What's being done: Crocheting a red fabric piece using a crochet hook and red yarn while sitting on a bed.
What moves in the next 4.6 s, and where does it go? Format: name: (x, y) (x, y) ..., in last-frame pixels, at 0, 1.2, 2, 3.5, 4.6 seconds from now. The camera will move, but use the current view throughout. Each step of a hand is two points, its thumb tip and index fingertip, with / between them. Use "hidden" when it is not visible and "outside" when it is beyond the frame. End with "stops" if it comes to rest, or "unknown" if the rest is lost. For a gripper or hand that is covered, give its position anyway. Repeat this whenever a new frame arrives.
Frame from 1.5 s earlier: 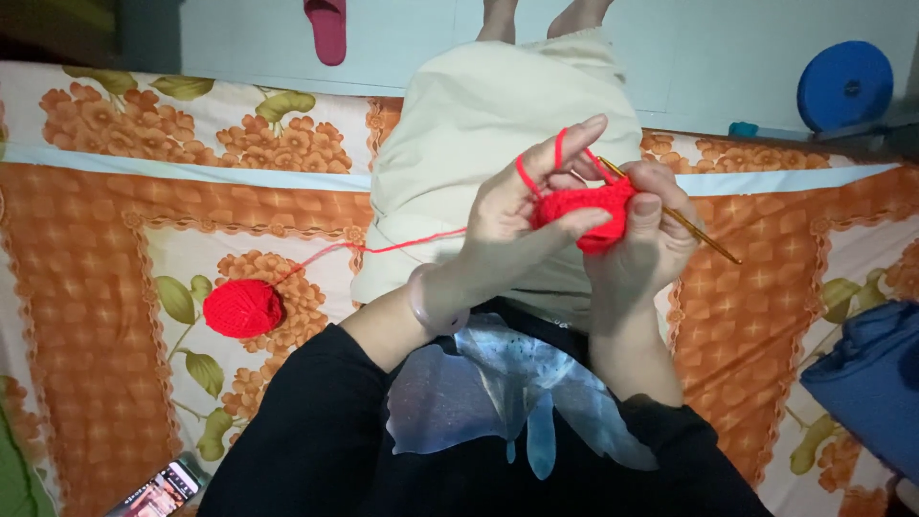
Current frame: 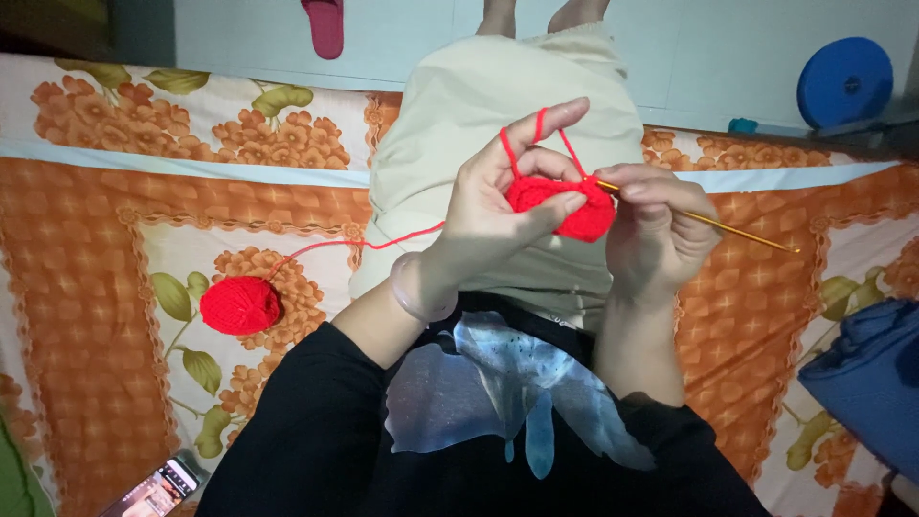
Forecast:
gold crochet hook: (695, 217) (667, 189) (696, 183) (681, 209) (722, 209)
red crocheted fabric piece: (572, 207) (583, 206) (612, 213) (580, 215) (571, 208)
left hand: (581, 195)/(575, 104) (594, 203)/(599, 120) (533, 180)/(535, 215) (585, 202)/(582, 98) (577, 195)/(578, 105)
right hand: (650, 204)/(629, 198) (653, 184)/(629, 181) (698, 183)/(679, 175) (655, 201)/(642, 198) (651, 198)/(632, 192)

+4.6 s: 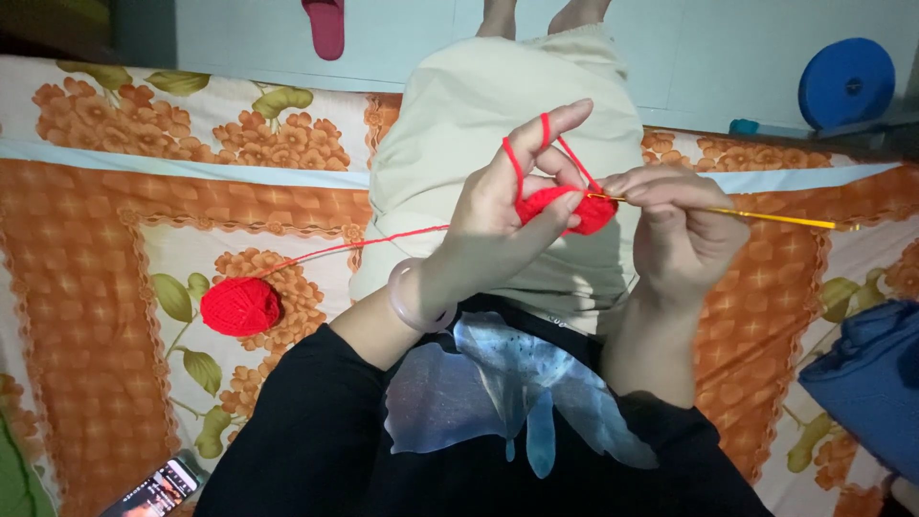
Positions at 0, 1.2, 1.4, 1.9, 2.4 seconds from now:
gold crochet hook: (724, 211) (683, 247) (692, 246) (670, 195) (680, 201)
left hand: (577, 197)/(579, 107) (572, 187)/(556, 98) (568, 187)/(558, 102) (584, 193)/(577, 116) (586, 194)/(578, 132)
right hand: (652, 200)/(633, 194) (640, 224)/(628, 215) (641, 222)/(630, 214) (649, 197)/(634, 183) (661, 201)/(635, 186)

